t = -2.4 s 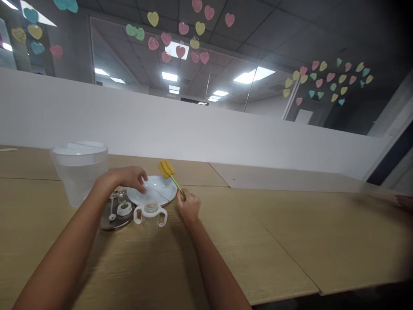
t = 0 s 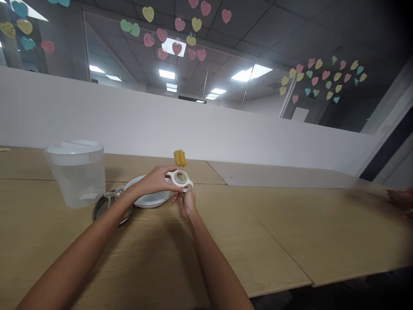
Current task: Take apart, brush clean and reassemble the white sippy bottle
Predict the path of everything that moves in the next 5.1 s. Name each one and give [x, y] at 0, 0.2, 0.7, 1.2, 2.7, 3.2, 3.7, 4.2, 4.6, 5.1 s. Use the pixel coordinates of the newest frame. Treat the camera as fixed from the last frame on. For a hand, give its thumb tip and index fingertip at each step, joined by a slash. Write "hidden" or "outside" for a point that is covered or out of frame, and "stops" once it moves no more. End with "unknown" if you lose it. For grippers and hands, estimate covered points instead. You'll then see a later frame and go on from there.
clear sippy bottle with white handles: [180, 181] [177, 176] [165, 167] [141, 167] [149, 178] [148, 213] [145, 210] [142, 214] stops
yellow sponge brush with green handle: [181, 167] [181, 168] [183, 162] [160, 176] [177, 189] [169, 187] stops
clear nipple with weighted straw: [109, 197] [109, 197] [109, 197] [109, 197] [109, 197] [109, 197] [109, 197] [111, 200] [112, 203] [116, 180]
left hand: [185, 189]/[186, 174] [182, 185]/[183, 173] [173, 172]/[171, 160] [145, 172]/[149, 161] [160, 180]/[152, 165] [160, 216]/[158, 204] [156, 211]/[157, 193] [112, 192]/[109, 200] [113, 201]/[113, 199] [114, 181]/[116, 177]
right hand: [181, 181]/[179, 185] [181, 181]/[179, 184] [183, 177]/[179, 176] [175, 187]/[174, 186] [185, 198]/[185, 200] [174, 189]/[173, 192] [164, 197]/[166, 198] [172, 187]/[170, 190] [164, 190]/[163, 189] [175, 182]/[170, 181]

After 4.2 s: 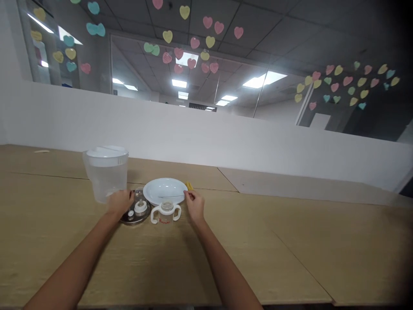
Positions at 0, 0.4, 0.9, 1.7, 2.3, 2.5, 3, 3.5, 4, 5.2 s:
thin wire straw brush: [173, 196] [170, 195] [181, 193] [159, 204] [157, 208] [157, 207] [160, 203] [161, 201] stops
clear nipple with weighted straw: [131, 200] [131, 203] [138, 182] [155, 192] [156, 194] [156, 194] [161, 198] [163, 194] [163, 196] [162, 197]
left hand: [132, 193]/[129, 200] [132, 201]/[131, 199] [136, 183]/[137, 180] [154, 193]/[159, 192] [154, 193]/[159, 190] [153, 193]/[160, 191] [160, 194]/[166, 195] [161, 197]/[168, 195] [161, 195]/[167, 194] [158, 194]/[165, 194]
right hand: [185, 192]/[184, 195] [179, 194]/[177, 193] [189, 187]/[184, 186] [148, 232]/[143, 234] [142, 235]/[138, 235] [145, 230]/[141, 229] [154, 220]/[150, 222] [164, 211]/[156, 207] [161, 210]/[158, 203] [161, 212]/[157, 208]

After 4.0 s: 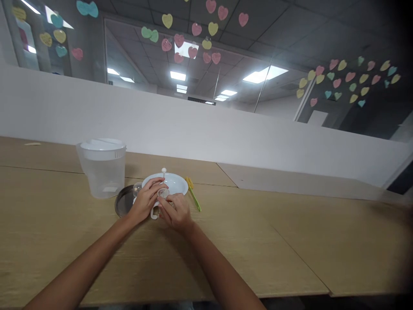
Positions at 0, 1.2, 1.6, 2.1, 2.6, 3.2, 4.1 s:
thin wire straw brush: [162, 195] [161, 195] [161, 195] [166, 196] [167, 198] [168, 197] [177, 191]
left hand: [161, 190]/[168, 189] [158, 189]/[165, 189] [158, 190]/[164, 188] [162, 191]/[168, 189] [160, 188]/[166, 187] [161, 187]/[166, 186] [157, 188]/[159, 191]
right hand: [161, 205]/[158, 198] [161, 207]/[157, 203] [159, 206]/[156, 203] [163, 205]/[165, 212] [169, 210]/[168, 216] [173, 211]/[171, 216] [189, 182]/[183, 193]

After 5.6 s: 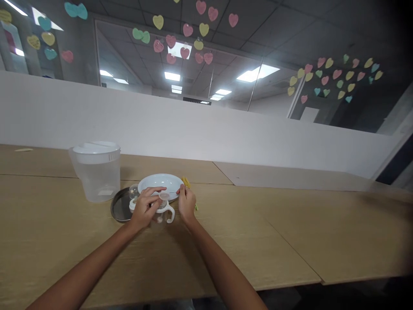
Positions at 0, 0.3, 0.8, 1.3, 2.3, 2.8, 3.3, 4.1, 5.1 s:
clear nipple with weighted straw: [163, 197] [160, 199] [160, 199] [160, 199] [157, 201] [155, 202] [162, 189] [163, 189] [162, 192]
white screw collar ring: [133, 205] [134, 202] [135, 198] [128, 183] [164, 198] [162, 199] [172, 192] [162, 196] [161, 198]
left hand: [162, 198]/[167, 201] [147, 193]/[153, 199] [138, 194]/[134, 196] [126, 180]/[122, 184] [154, 200]/[160, 195] [157, 186]/[156, 191] [155, 192]/[153, 191] [163, 205]/[161, 187] [163, 206]/[160, 188]
right hand: [183, 184]/[177, 194] [183, 185]/[177, 194] [183, 184]/[181, 187] [185, 185]/[182, 188] [156, 208]/[164, 188] [158, 206]/[165, 190] [163, 198]/[171, 186] [164, 194]/[166, 188] [163, 197]/[164, 195]

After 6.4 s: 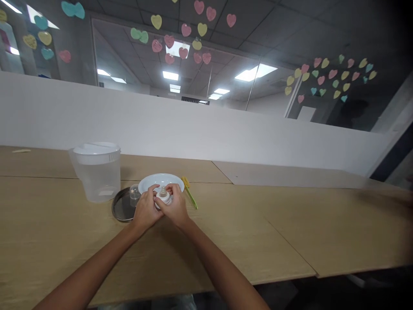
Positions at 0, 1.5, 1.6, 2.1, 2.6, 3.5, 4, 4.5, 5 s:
clear dome cap: [135, 194] [131, 187] [132, 189] [130, 192] [163, 191] stops
left hand: [161, 205]/[159, 187] [134, 184]/[134, 182] [133, 187]/[135, 182] [132, 189]/[121, 186] [158, 198]/[159, 189] [158, 197]/[159, 185] [159, 199]/[158, 186] [157, 203]/[157, 188] [163, 210]/[156, 187]
right hand: [157, 199]/[164, 190] [158, 200]/[163, 191] [158, 200]/[162, 192] [157, 201]/[161, 192] [158, 202]/[167, 182] [160, 198]/[165, 187] [160, 199]/[164, 196] stops

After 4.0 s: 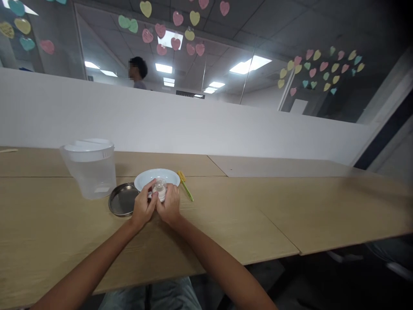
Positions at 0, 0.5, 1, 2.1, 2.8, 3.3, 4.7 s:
clear nipple with weighted straw: [159, 186] [159, 187] [160, 186] [157, 186] [157, 184] [159, 185] [171, 178]
white screw collar ring: [159, 193] [159, 193] [160, 193] [157, 192] [157, 191] [160, 191] [171, 180]
clear dome cap: [159, 185] [159, 186] [160, 186] [172, 177] hidden hidden hidden
left hand: [155, 192]/[154, 180] [154, 196]/[153, 182] [160, 202]/[152, 181] [157, 204]/[154, 185] [157, 201]/[154, 183] [159, 205]/[154, 179] [161, 204]/[155, 179]
right hand: [157, 192]/[161, 190] [155, 196]/[161, 192] [155, 194]/[161, 191] [174, 184]/[176, 171] [168, 185]/[168, 176] [151, 199]/[158, 186] [165, 183]/[167, 173]

